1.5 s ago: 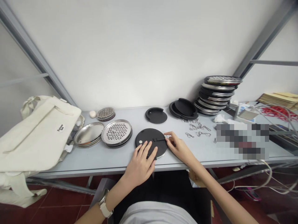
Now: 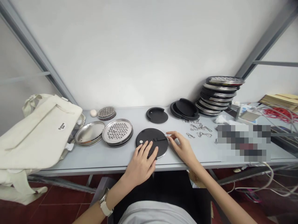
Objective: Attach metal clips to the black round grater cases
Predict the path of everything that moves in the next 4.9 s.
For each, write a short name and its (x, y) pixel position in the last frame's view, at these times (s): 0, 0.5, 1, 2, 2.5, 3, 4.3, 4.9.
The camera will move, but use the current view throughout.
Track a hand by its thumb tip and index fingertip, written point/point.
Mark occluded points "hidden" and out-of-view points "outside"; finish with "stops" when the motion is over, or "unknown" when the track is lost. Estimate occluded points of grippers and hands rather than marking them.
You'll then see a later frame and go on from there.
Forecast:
right hand: (169, 137)/(167, 135) (168, 138)/(164, 135) (168, 137)/(163, 136) (167, 140)/(165, 137) (167, 141)/(167, 139) (168, 140)/(167, 141) (169, 138)/(166, 138) (169, 138)/(165, 138)

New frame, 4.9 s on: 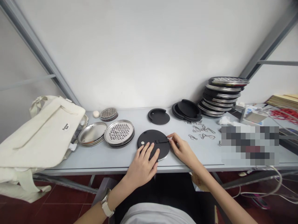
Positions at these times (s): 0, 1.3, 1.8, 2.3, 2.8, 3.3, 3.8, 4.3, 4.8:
small metal clip: (169, 138) (172, 154) (174, 142) (175, 142) (176, 140) (177, 141) stops
right hand: (170, 140)/(167, 139) (171, 150)/(175, 151) (172, 142)/(174, 142) (172, 141)/(178, 143) (179, 138)/(179, 140) (178, 139)/(176, 139) (178, 140)/(179, 142) (178, 141)/(179, 145) (178, 139)/(179, 142)

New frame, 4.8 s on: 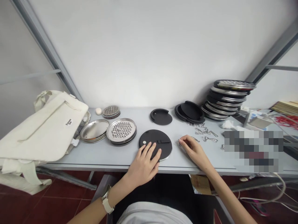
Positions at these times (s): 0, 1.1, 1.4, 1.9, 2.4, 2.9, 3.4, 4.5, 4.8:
small metal clip: (180, 143) (177, 143) (169, 137) (168, 137) (171, 140) stops
right hand: (181, 140)/(181, 143) (177, 139)/(178, 142) (169, 136)/(171, 139) (169, 136)/(171, 140) (171, 141)/(170, 140) stops

